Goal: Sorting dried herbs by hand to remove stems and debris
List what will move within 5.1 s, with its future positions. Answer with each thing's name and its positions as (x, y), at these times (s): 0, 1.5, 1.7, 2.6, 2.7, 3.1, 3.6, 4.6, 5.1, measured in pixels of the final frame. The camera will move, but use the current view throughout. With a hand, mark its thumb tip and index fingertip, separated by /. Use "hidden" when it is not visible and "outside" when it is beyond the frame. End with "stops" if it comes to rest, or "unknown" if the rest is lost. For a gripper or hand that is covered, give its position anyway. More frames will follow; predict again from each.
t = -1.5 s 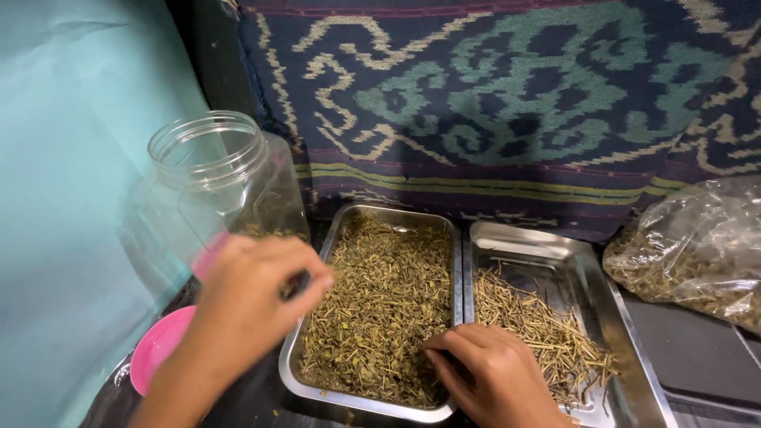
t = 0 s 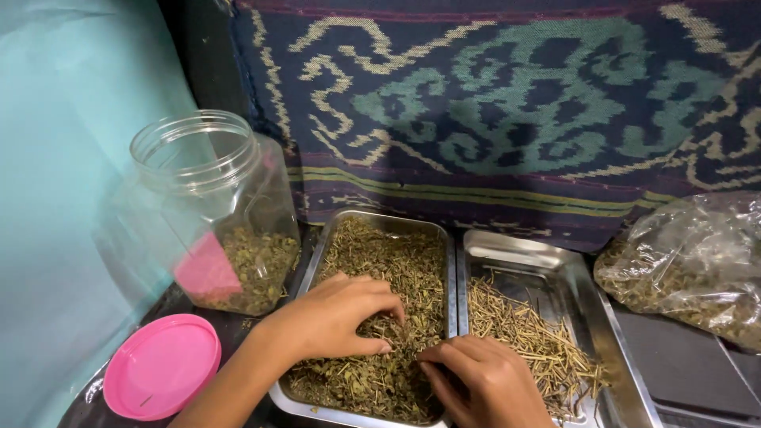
left hand: (387, 351)/(398, 326) (386, 317)/(373, 315) (386, 316)/(375, 313) (397, 319)/(392, 314) (387, 337)/(379, 332) (381, 342)/(378, 338) (384, 319)/(376, 317) (387, 312)/(381, 308) (390, 313)/(387, 305)
right hand: (424, 367)/(422, 359) (431, 328)/(421, 328) (427, 337)/(411, 337) (440, 310)/(443, 315) (470, 307)/(477, 322) (463, 318)/(449, 307) (434, 302)/(432, 297) (484, 303)/(478, 309) (424, 341)/(414, 327)

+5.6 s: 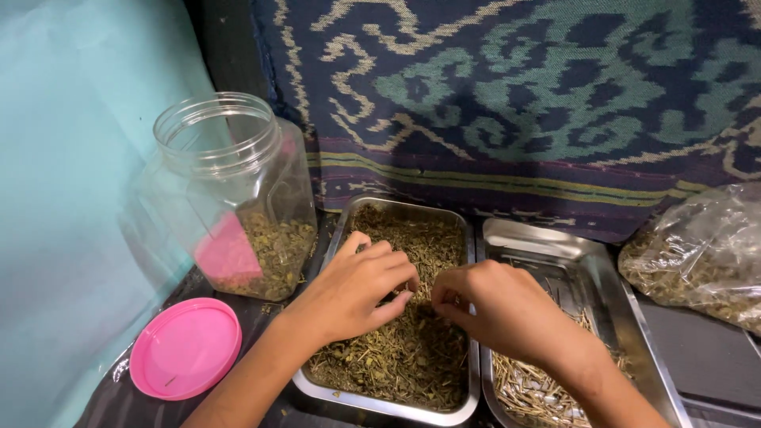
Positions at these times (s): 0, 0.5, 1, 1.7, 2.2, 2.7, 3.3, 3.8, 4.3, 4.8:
small dried herb sprig: hidden hidden hidden (423, 286) (427, 268) (413, 265) (405, 278) (423, 259) (422, 265) (428, 271)
left hand: (412, 297)/(411, 289) (413, 295)/(410, 289) (414, 298)/(408, 292) (420, 297)/(417, 279) (422, 296)/(420, 266) (411, 262)/(405, 257) (401, 248)/(397, 246) (424, 261)/(425, 257) (423, 270)/(428, 254) (424, 276)/(428, 263)
right hand: (447, 310)/(445, 310) (458, 304)/(445, 305) (447, 332)/(443, 330) (428, 298)/(428, 293) (431, 281)/(428, 268) (419, 280)/(414, 279) (404, 287)/(401, 283) (425, 268)/(427, 253) (427, 274)/(426, 260) (438, 285)/(431, 271)

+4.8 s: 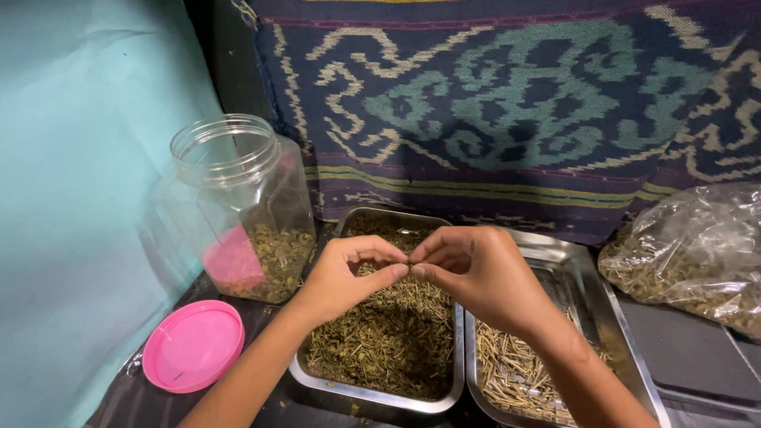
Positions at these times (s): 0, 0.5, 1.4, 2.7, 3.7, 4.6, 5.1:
small dried herb sprig: (409, 265) (260, 141) hidden hidden hidden hidden hidden
left hand: (406, 269)/(410, 259) (251, 147)/(251, 148) (353, 285)/(355, 280) (357, 224)/(372, 230) (372, 294)/(393, 273) (386, 282)/(388, 280) (383, 276)/(387, 276)
right hand: (416, 276)/(411, 264) (412, 267)/(414, 267) (412, 278)/(406, 271) (403, 319)/(398, 284) (422, 367)/(390, 288) (430, 300)/(429, 295) (412, 318)/(408, 316)

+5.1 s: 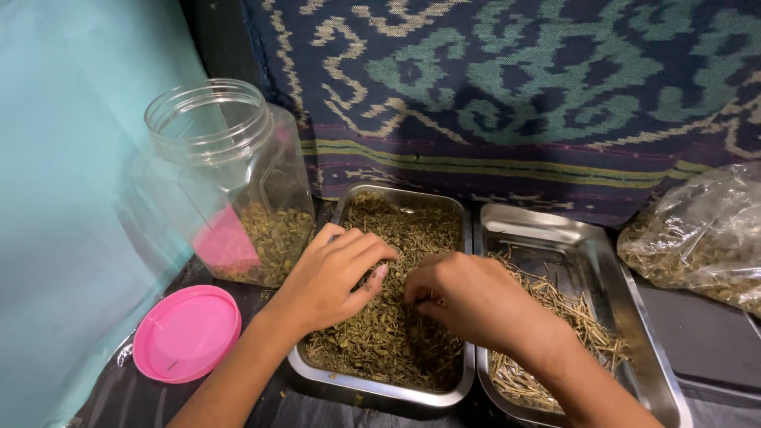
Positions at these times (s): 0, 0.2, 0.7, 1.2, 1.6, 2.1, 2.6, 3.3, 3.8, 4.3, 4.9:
left hand: (389, 265)/(393, 263) (383, 271)/(395, 260) (381, 271)/(394, 259) (380, 272)/(394, 259) (382, 273)/(395, 258) (386, 278)/(393, 270) (384, 277)/(393, 267) (385, 279)/(392, 274) (386, 281)/(393, 272) (398, 290)/(400, 278) (396, 291)/(400, 278)
right hand: (420, 309)/(416, 306) (424, 311)/(412, 309) (434, 317)/(422, 320) (441, 320)/(423, 317) (438, 305)/(431, 309) (511, 278)/(498, 282) (419, 322)/(409, 315) (487, 274)/(484, 281) (446, 308)/(439, 303) (445, 300)/(443, 310) (443, 308)/(438, 314)

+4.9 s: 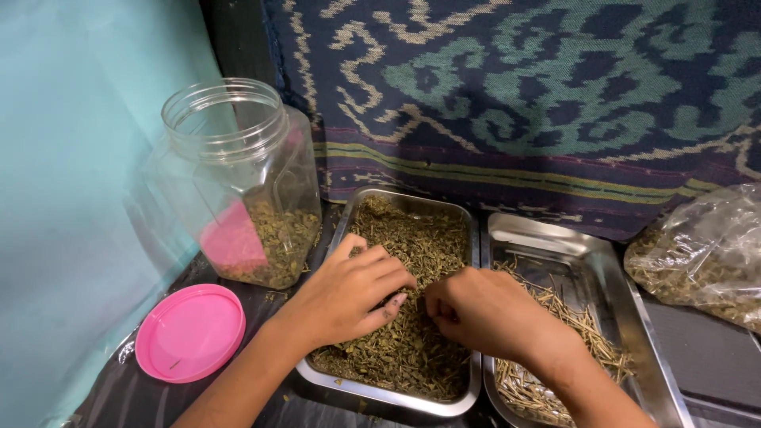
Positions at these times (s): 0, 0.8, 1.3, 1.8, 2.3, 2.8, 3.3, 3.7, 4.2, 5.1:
left hand: (406, 298)/(410, 285) (409, 302)/(412, 294) (418, 309)/(416, 301) (401, 301)/(408, 290) (395, 316)/(392, 310) (425, 337)/(428, 323) (433, 344)/(428, 332) (430, 337)/(429, 325) (439, 354)/(436, 340) (413, 359)/(413, 340)
right hand: (452, 317)/(446, 322) (498, 284)/(510, 302) (432, 314)/(438, 317) (519, 316)/(505, 300) (490, 321)/(487, 311) (452, 347)/(453, 329) (443, 358)/(445, 342) (517, 309)/(511, 296) (449, 352)/(448, 344) (455, 341)/(452, 332)

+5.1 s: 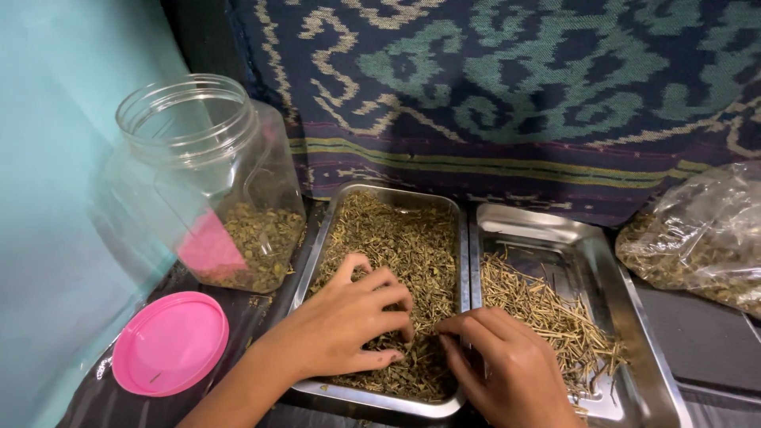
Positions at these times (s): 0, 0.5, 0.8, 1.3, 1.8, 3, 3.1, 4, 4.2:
small dried herb leaf piece: hidden (433, 340) (435, 342) (437, 341) (254, 165) hidden hidden hidden hidden
pinch of dried herb leaves: hidden hidden hidden hidden hidden (402, 296) (401, 296) (217, 136) (139, 57)
left hand: (400, 358)/(400, 339) (433, 344)/(429, 335) (433, 345)/(429, 334) (433, 351)/(432, 337) (235, 177)/(251, 173) (402, 304)/(399, 297) (402, 303)/(398, 297) (203, 144)/(200, 134) (122, 65)/(135, 53)
right hand: (443, 339)/(439, 329) (435, 349)/(439, 335) (439, 349)/(442, 340) (437, 346)/(443, 341) (440, 353)/(434, 343) (440, 353)/(435, 343) stops

